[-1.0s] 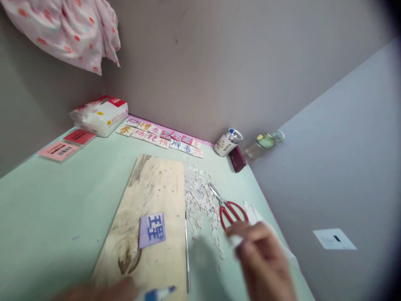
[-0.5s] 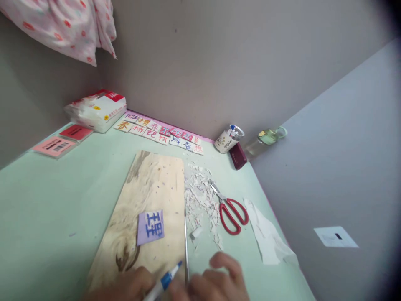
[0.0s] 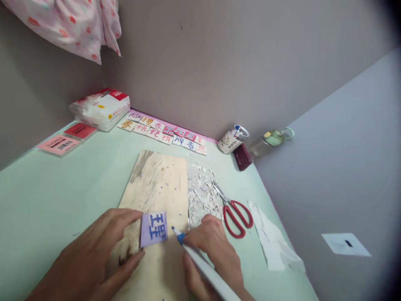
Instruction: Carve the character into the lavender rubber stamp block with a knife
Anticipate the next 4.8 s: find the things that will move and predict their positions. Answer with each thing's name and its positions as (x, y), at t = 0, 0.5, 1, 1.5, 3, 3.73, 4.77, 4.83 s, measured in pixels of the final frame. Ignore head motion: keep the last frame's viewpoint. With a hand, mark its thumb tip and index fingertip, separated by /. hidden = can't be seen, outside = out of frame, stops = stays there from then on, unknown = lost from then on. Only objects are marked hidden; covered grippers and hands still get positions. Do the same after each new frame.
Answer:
white marker with blue tip: (204, 268) (189, 260) (186, 255) (196, 240) (140, 253) (143, 279) (156, 284) (157, 285)
small white marker cap: hidden hidden hidden hidden hidden (212, 232) (212, 235) (210, 240)
left hand: (139, 245)/(138, 214) (141, 242)/(146, 214) (142, 242)/(147, 214) (142, 243)/(146, 214) (140, 293)/(143, 264) outside/(141, 291) unknown
right hand: (191, 247)/(183, 247) (173, 245)/(166, 244) (171, 243)/(165, 243) (178, 232)/(176, 240) (191, 268)/(174, 244) (213, 239)/(209, 235) (210, 253)/(215, 240) (207, 256)/(209, 243)

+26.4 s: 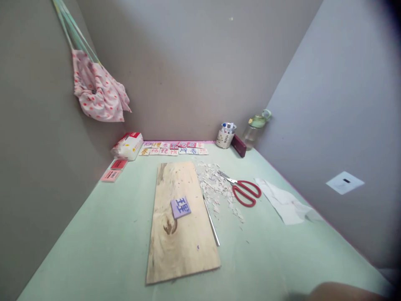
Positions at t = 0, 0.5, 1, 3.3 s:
crumpled white tissue: hidden hidden (212, 209) (199, 227)

